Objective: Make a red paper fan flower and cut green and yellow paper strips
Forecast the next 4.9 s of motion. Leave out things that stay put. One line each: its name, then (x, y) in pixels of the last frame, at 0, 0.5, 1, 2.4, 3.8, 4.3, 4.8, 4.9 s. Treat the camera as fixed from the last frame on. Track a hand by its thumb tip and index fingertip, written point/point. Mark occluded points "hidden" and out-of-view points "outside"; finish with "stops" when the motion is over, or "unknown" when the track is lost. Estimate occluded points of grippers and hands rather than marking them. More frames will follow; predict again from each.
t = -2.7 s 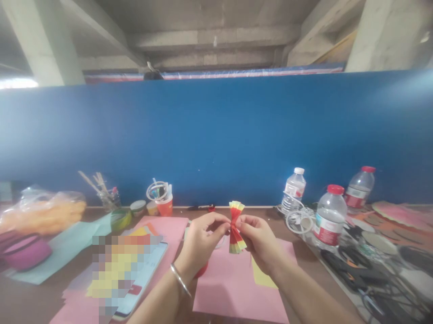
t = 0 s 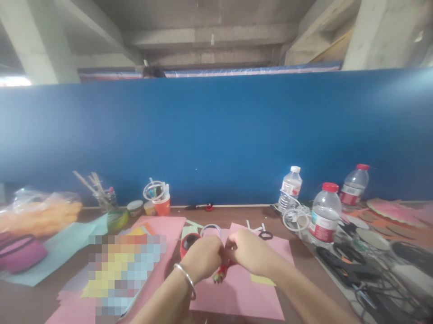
red and yellow pleated paper bundle: (223, 265) (214, 221) (221, 225) (227, 233) (224, 224) (221, 224) (227, 273) (225, 279)
right hand: (230, 254)/(232, 263) (227, 228)/(225, 236) (229, 227)/(228, 230) (227, 228)/(235, 237) (229, 225)/(226, 231) (229, 222)/(230, 230) (227, 245)/(230, 252) (225, 250)/(230, 259)

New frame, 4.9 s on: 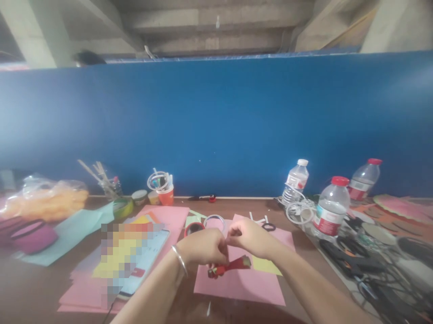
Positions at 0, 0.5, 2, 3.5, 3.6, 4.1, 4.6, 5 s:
red and yellow pleated paper bundle: (229, 265) (218, 214) (227, 217) (233, 218) stops
left hand: (223, 261)/(227, 269) (219, 215)/(219, 221) (224, 215)/(227, 222) (225, 214)/(229, 219) (224, 212)/(227, 216) (227, 216)/(231, 215) (226, 217)/(229, 218) (226, 218)/(227, 221)
right hand: (229, 239)/(234, 247) (232, 225)/(228, 230) (231, 216)/(233, 222) (231, 213)/(235, 222) (232, 213)/(236, 221) (233, 213)/(235, 220) (233, 213)/(235, 222) (232, 215)/(236, 224)

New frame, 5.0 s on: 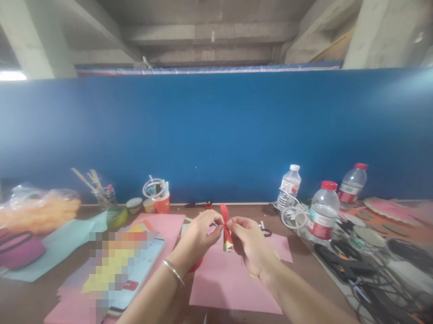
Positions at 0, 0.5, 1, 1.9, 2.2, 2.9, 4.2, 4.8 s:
red and yellow pleated paper bundle: (227, 227) (227, 225) (227, 225) (228, 224) (226, 224) (224, 238) (219, 222) (224, 222)
left hand: (221, 225)/(222, 229) (221, 225)/(222, 227) (222, 222)/(223, 227) (225, 223)/(226, 225) (224, 222)/(224, 227) (224, 234)/(225, 244) (217, 220)/(218, 223) (220, 220)/(223, 225)

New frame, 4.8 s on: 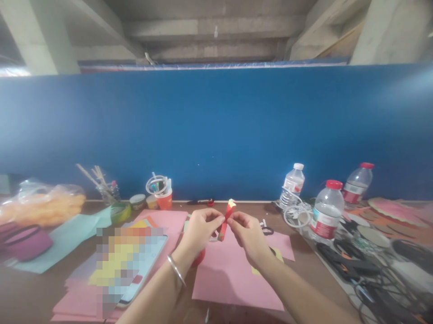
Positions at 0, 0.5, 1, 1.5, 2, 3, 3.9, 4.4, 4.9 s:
red and yellow pleated paper bundle: (227, 220) (230, 223) (233, 224) (233, 224) (234, 223) (230, 223) (224, 217) (223, 219) (216, 212)
left hand: (223, 217)/(226, 222) (224, 221)/(228, 221) (226, 223)/(228, 225) (225, 223)/(227, 226) (226, 223)/(228, 227) (225, 218)/(226, 222) (221, 216)/(223, 223) (221, 217)/(221, 224) (215, 212)/(216, 215)
right hand: (228, 219)/(228, 224) (231, 219)/(235, 227) (231, 219)/(230, 222) (231, 217)/(233, 222) (232, 215)/(234, 222) (231, 217)/(230, 224) (230, 221)/(228, 228) (230, 217)/(228, 224) (243, 211)/(244, 206)

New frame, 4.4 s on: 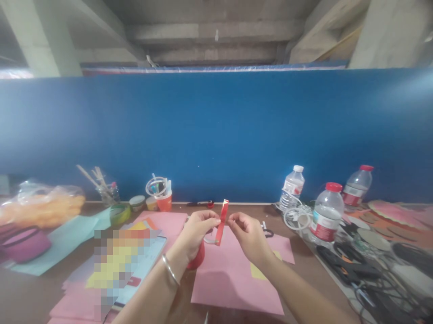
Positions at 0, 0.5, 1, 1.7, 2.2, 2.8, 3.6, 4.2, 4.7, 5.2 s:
red and yellow pleated paper bundle: (222, 221) (216, 215) (229, 221) (232, 224) (232, 236) (228, 225) (235, 245) (232, 250) stops
left hand: (220, 220)/(220, 226) (214, 214)/(216, 218) (220, 219)/(223, 222) (223, 220)/(224, 229) (221, 225)/(224, 231) (208, 209)/(211, 212) (233, 252)/(238, 254) (229, 248)/(232, 247) (229, 246)/(232, 252) (228, 249)/(231, 249)
right hand: (230, 219)/(228, 227) (242, 213)/(243, 208) (229, 221)/(224, 227) (229, 225)/(231, 226) (227, 221)/(231, 227) (230, 219)/(229, 221) (238, 240)/(237, 242) (235, 246)/(234, 249) stops

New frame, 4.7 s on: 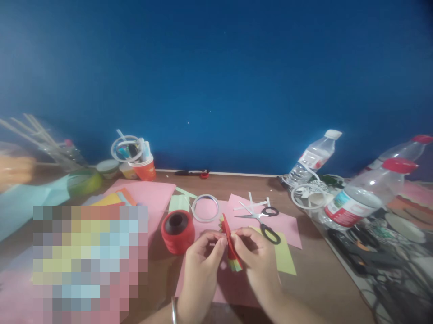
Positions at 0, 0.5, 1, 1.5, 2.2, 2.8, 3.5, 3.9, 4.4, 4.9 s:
right hand: (233, 236)/(232, 239) (235, 235)/(233, 238) (234, 235)/(232, 239) (232, 237)/(232, 241) (234, 236)/(231, 240) (233, 236)/(231, 242) (230, 237)/(226, 237) (230, 239)/(224, 235) (232, 237)/(226, 235) (231, 239)/(226, 239)

